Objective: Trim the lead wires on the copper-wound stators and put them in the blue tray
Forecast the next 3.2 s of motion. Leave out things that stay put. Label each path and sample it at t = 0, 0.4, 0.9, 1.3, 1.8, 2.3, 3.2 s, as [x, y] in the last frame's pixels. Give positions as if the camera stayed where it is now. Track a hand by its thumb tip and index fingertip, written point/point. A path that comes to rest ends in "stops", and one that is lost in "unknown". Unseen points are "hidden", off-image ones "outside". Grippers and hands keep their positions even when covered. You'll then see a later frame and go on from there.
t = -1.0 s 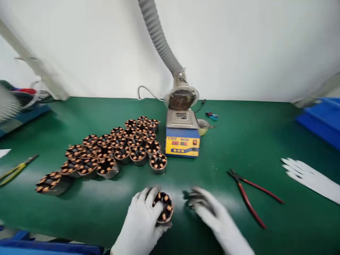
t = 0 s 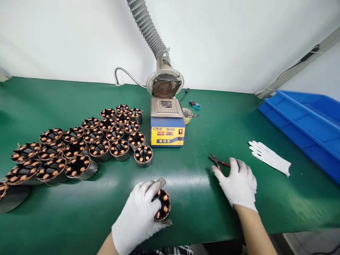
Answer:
copper-wound stator: [160, 205] [168, 213] [167, 226] [164, 228] [154, 251] outside [165, 213]
red-handled cutting pliers: [223, 165] [207, 187] [191, 220] [189, 222] [195, 235] [218, 229] [224, 179]
left hand: [166, 217]/[163, 201] [174, 216]/[173, 214] [161, 221]/[166, 206] [158, 221]/[165, 200] outside outside [170, 220]/[171, 206]
right hand: [213, 167]/[221, 162] [202, 189]/[200, 187] [189, 226]/[184, 225] [190, 227]/[187, 226] [204, 232]/[195, 233] [203, 217]/[198, 219] [177, 224]/[156, 199]

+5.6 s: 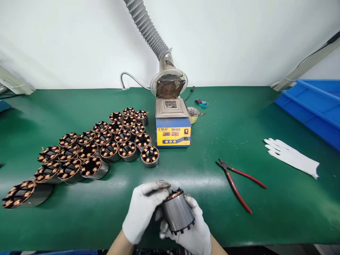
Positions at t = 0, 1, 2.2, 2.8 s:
copper-wound stator: [177, 211] [164, 214] [164, 214] [166, 211]
left hand: [169, 192]/[167, 184] [165, 181]/[170, 185] [162, 189]/[160, 190] [148, 174]/[147, 176]
right hand: [185, 197]/[161, 206] [155, 218]/[171, 191] [156, 217]/[173, 183] [155, 220]/[173, 185]

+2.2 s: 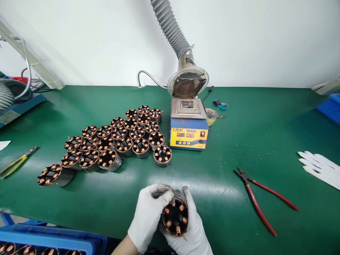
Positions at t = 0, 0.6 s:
left hand: [174, 191]/[172, 191] [161, 174]/[159, 175]

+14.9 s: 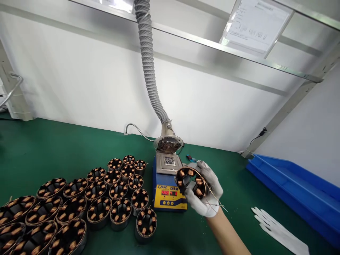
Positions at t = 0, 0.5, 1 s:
copper-wound stator: [191, 183] [194, 203] outside
right hand: [189, 187]/[204, 170] [186, 211]/[200, 197] outside

